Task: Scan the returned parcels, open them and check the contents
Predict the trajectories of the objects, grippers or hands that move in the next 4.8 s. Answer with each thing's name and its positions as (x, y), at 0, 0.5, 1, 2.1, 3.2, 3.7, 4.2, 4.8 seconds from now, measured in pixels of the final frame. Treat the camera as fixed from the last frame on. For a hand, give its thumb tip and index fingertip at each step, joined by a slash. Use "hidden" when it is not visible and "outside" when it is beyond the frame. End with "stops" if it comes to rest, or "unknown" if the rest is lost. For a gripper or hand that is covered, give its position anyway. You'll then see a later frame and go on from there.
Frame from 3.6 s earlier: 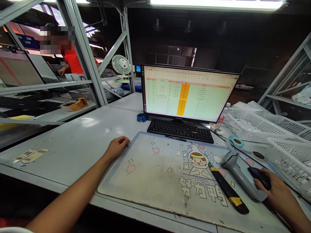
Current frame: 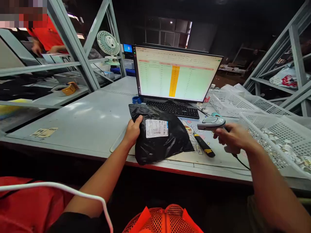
black plastic mailer bag: (160, 136) (161, 136) (156, 142) (153, 135) (158, 127) (149, 142) (149, 139) (147, 141)
grey handheld barcode scanner: (216, 124) (205, 126) (204, 129) (210, 135) stops
black and yellow utility knife: (204, 145) (204, 145) (204, 145) hidden (175, 129) (189, 136) (193, 137) (193, 137)
left hand: (142, 116)/(145, 117) (141, 117)/(144, 119) (131, 128)/(128, 126) unknown
right hand: (211, 129)/(215, 136) (202, 133)/(207, 137) (201, 129)/(209, 129) (184, 123)/(185, 120) (179, 136)/(170, 128) (191, 137)/(188, 131) (144, 142)/(144, 141) (144, 137)/(145, 128)

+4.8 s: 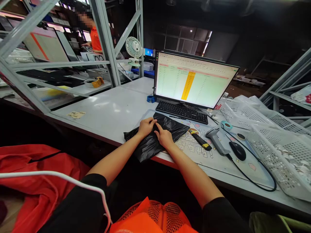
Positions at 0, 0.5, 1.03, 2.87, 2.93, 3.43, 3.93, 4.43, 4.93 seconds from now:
black plastic mailer bag: (155, 136) (155, 136) (149, 129) (157, 155) (168, 164) hidden hidden hidden hidden
white and cream plastic product bag: hidden hidden (147, 124) hidden hidden hidden (154, 138) (154, 156) (150, 140)
left hand: (156, 120)/(155, 124) (155, 121)/(154, 124) (138, 100)/(136, 100) unknown
right hand: (155, 131)/(156, 124) (155, 131)/(154, 128) (163, 157)/(166, 165) (184, 156)/(183, 150) (191, 168)/(189, 161) unknown

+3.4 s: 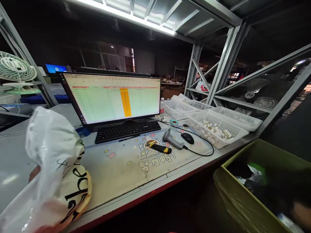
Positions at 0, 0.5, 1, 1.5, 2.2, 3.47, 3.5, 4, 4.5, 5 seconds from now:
grey handheld barcode scanner: (173, 139) (173, 139) (173, 139) (173, 139) (169, 137) (148, 161) (149, 159) (169, 137) (174, 139) (174, 139)
white and cream plastic product bag: hidden (107, 183) (114, 210) (98, 194) (107, 182) (119, 171) (119, 170) (123, 171) stops

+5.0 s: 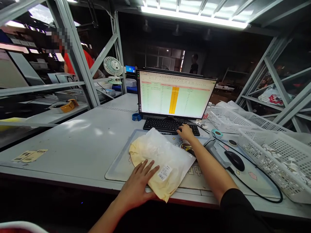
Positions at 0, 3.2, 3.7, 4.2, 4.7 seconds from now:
grey handheld barcode scanner: (216, 153) (214, 152) (214, 154) (205, 168) (210, 146)
yellow padded envelope: hidden hidden (151, 174) (153, 178) (144, 179)
right hand: (177, 130)/(178, 128) (211, 154)/(215, 152) (212, 161)/(215, 163) (209, 177)/(207, 174) (210, 149)/(215, 148)

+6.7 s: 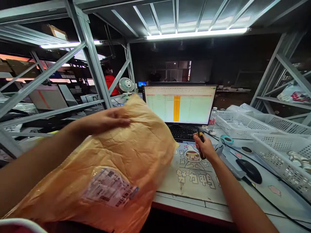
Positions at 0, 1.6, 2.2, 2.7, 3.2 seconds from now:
black and yellow utility knife: hidden (208, 154) (210, 167) (215, 190) (215, 190)
yellow padded envelope: (114, 168) (140, 151) (142, 156) (147, 154) (142, 154)
left hand: (133, 123)/(136, 121) (115, 127)/(114, 130) (145, 122)/(141, 124) (139, 118)/(135, 119) (140, 120)/(139, 115)

